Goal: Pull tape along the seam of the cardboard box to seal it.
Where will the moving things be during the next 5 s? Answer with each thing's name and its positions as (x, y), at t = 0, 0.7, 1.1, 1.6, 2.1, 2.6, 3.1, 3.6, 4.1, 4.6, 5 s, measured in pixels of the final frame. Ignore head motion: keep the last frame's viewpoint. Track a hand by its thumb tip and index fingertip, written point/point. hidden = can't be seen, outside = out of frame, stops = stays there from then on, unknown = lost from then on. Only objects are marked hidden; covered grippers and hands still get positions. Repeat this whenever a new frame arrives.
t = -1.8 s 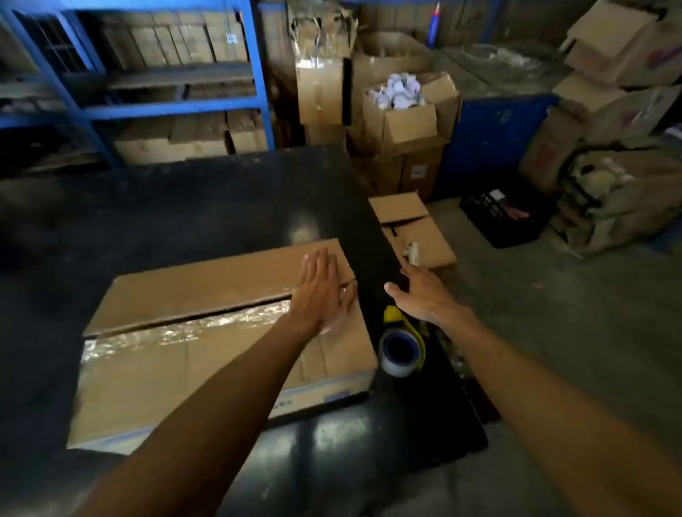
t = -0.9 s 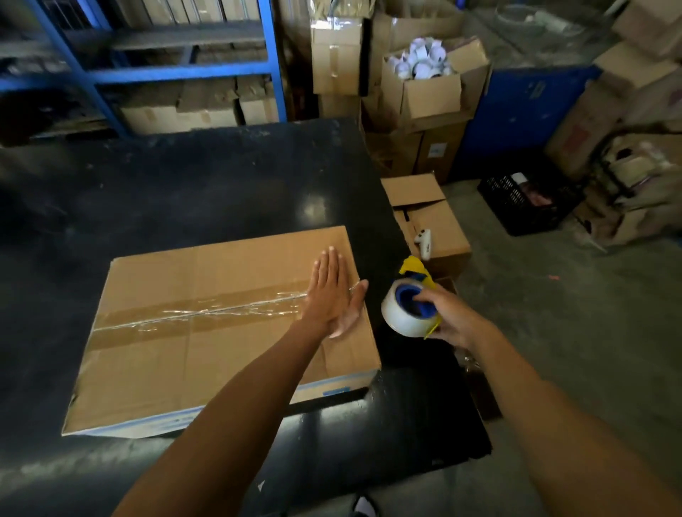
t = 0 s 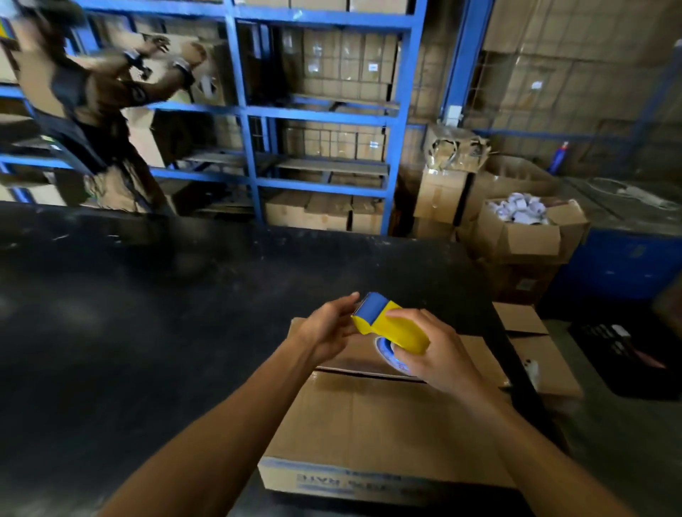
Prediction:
brown cardboard box with blue print: (389, 410) (389, 410) (389, 410) (389, 410) (389, 410) (389, 410) (411, 401) (407, 406) (413, 410) (401, 408) (400, 410)
yellow and blue tape dispenser: (392, 333) (370, 369) (365, 374) (365, 374) (365, 373) (365, 370) (409, 377) (412, 378) (453, 380) (458, 378) (504, 384)
left hand: (359, 299)/(370, 310) (271, 350)/(279, 347) (270, 370)/(278, 363) (276, 373)/(256, 387) (296, 341)/(278, 335) (288, 342)/(284, 367) (303, 341)/(280, 349) (366, 382)/(336, 357) (371, 382)/(337, 355) (428, 409)/(403, 365) (430, 407)/(405, 365)
right hand: (394, 351)/(389, 314) (371, 381)/(354, 354) (362, 381)/(348, 355) (363, 382)/(349, 359) (362, 378)/(346, 356) (363, 377)/(346, 356) (404, 383)/(386, 365) (408, 386)/(386, 366) (447, 387)/(425, 370) (447, 388)/(425, 368) (498, 395)/(472, 377)

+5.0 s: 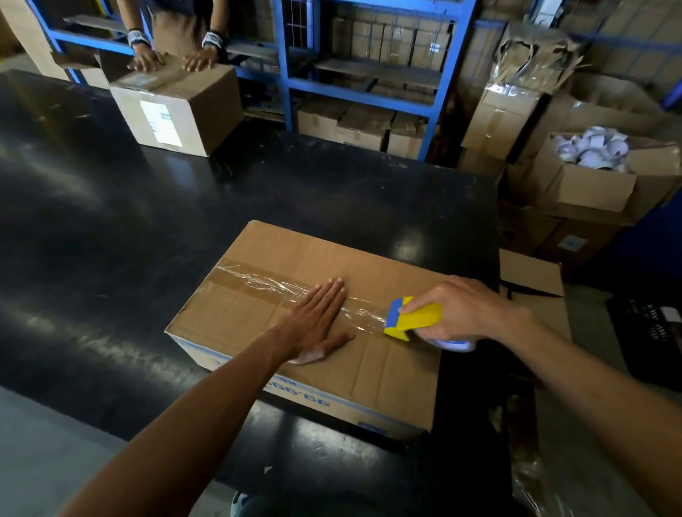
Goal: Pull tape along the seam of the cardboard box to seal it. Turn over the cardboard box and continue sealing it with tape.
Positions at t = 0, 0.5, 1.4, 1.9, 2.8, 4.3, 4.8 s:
yellow and blue tape dispenser: (424, 321) (452, 331) (497, 348) (486, 353) (416, 308) (277, 387) (298, 424)
left hand: (351, 329)/(344, 285) (423, 366)/(398, 310) (419, 369)/(401, 306) (428, 370)/(403, 306) (359, 392)/(375, 333) (253, 342)/(262, 341) (185, 333)/(182, 317)
right hand: (419, 332)/(402, 310) (445, 340)/(428, 316) (495, 360)/(472, 332) (481, 371)/(463, 342) (407, 302)/(419, 271) (277, 418)/(278, 364) (294, 452)/(291, 394)

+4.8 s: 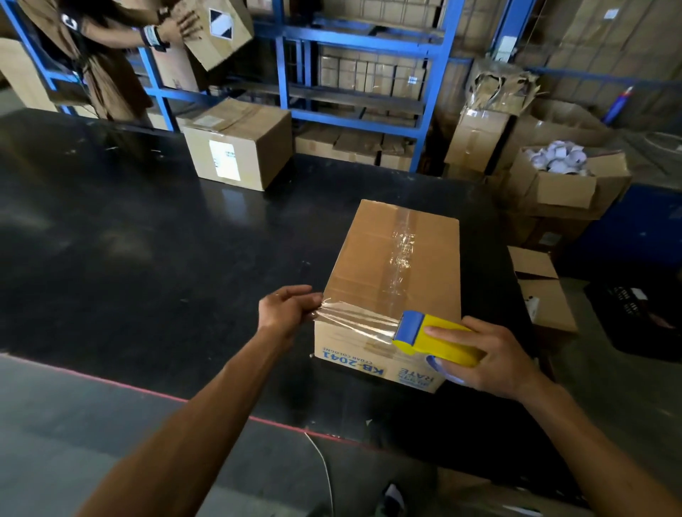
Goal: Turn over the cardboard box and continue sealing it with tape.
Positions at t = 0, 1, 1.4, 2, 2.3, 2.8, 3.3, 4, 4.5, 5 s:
brown cardboard box with blue print: (392, 293) (392, 293) (392, 293) (392, 293) (392, 293) (392, 293) (391, 284) (399, 284) (400, 284) (406, 288)
yellow and blue tape dispenser: (439, 343) (417, 346) (417, 345) (416, 344) (422, 345) (455, 357) (459, 360) (497, 373) (497, 371) (514, 360)
left hand: (317, 301)/(309, 291) (318, 316)/(306, 300) (331, 322)/(331, 288) (342, 332)/(353, 304) (341, 334)/(350, 305) (355, 339)/(372, 308) (400, 348)/(412, 323) (435, 361)/(444, 324) (461, 365)/(446, 330) (471, 336)/(431, 299)
right hand: (439, 363)/(429, 324) (417, 365)/(401, 330) (416, 366)/(401, 331) (412, 364)/(399, 331) (419, 364)/(408, 333) (458, 381)/(442, 349) (463, 388)/(445, 352) (509, 414)/(488, 374) (505, 412)/(492, 377) (509, 386)/(501, 355)

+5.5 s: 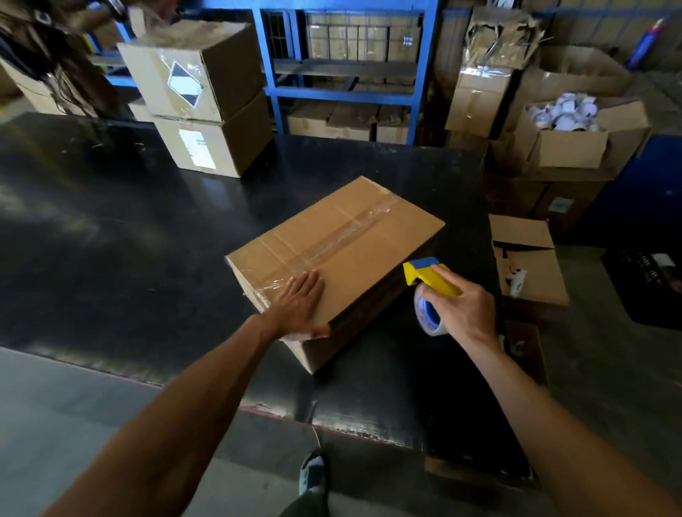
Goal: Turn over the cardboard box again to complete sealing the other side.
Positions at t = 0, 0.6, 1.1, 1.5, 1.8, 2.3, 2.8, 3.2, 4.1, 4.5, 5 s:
brown cardboard box with blue print: (332, 264) (321, 261) (315, 244) (316, 235) (320, 231) (347, 240) stops
yellow and blue tape dispenser: (432, 293) (400, 246) (418, 239) (425, 227) (424, 238) (376, 251) (371, 262) (344, 272) (363, 281) stops
left hand: (337, 326)/(318, 271) (267, 301)/(278, 242) (330, 290)/(358, 245) (408, 273)/(384, 233) (388, 284)/(382, 236) (340, 299)/(354, 260) (344, 259)/(354, 250) (319, 235)/(334, 252) (276, 265)/(276, 263) (281, 270)/(281, 266) (281, 268)/(267, 260)
right hand: (422, 287)/(435, 267) (391, 236)/(406, 222) (411, 225)/(429, 216) (418, 212)/(437, 205) (421, 224)/(437, 218) (368, 241)/(381, 229) (366, 268)/(376, 239) (342, 293)/(341, 257) (367, 307)/(353, 276) (360, 306)/(354, 285) (356, 299)/(352, 277)

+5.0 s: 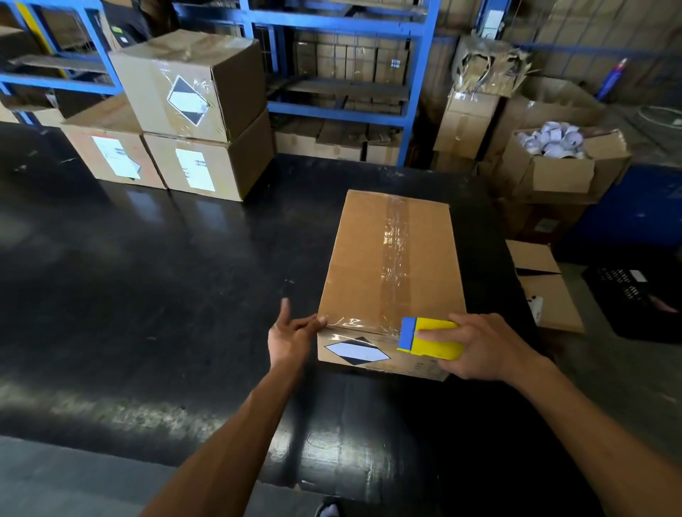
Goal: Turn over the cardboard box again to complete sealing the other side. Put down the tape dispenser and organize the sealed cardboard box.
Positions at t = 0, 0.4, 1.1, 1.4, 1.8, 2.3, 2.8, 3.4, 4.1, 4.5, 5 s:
brown cardboard box with blue print: (393, 284) (393, 284) (393, 284) (393, 284) (397, 279) (400, 282) (406, 283) (401, 282) (403, 281) (396, 280) (374, 280)
yellow and blue tape dispenser: (435, 339) (434, 338) (440, 341) (494, 353) (500, 349) (526, 358) (502, 358) (519, 359) (515, 382) stops
left hand: (325, 318)/(302, 306) (371, 339)/(390, 318) (364, 341)/(367, 304) (366, 343)/(371, 304) (433, 348)/(437, 319) (428, 347)/(435, 315) (470, 362)/(472, 322) (471, 320)/(431, 295) (470, 322)/(433, 294) (464, 326)/(418, 298) (396, 344)/(366, 301)
right hand: (431, 361)/(417, 332) (433, 358)/(414, 326) (443, 370)/(425, 340) (501, 382)/(477, 345) (502, 374)/(477, 342) (538, 396)/(511, 361) (508, 392)/(490, 362) (508, 354)/(503, 333) (522, 371)/(521, 371) (446, 273)/(445, 255) (401, 307)/(401, 285)

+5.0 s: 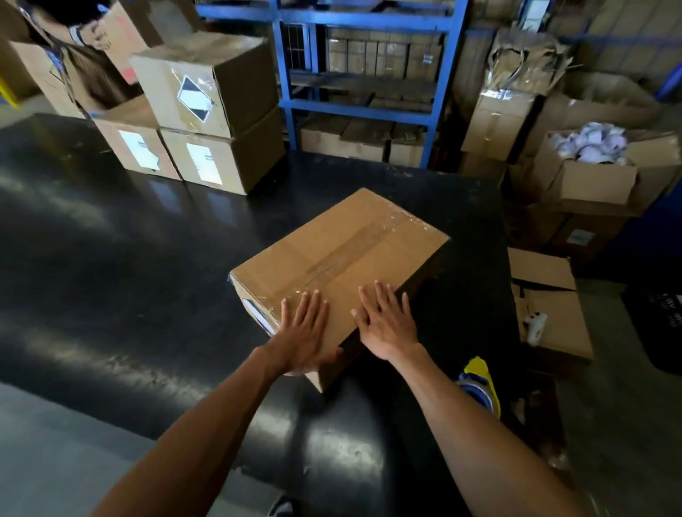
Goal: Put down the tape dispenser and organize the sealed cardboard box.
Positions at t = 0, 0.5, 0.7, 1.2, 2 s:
left hand: (343, 345)/(324, 299) (306, 343)/(294, 291) (284, 332)/(286, 279) (284, 323)/(289, 271) (283, 313)/(287, 266)
right hand: (355, 308)/(364, 287) (374, 301)/(394, 279) (358, 310)/(383, 290) (375, 316)/(407, 299) (372, 314)/(404, 298)

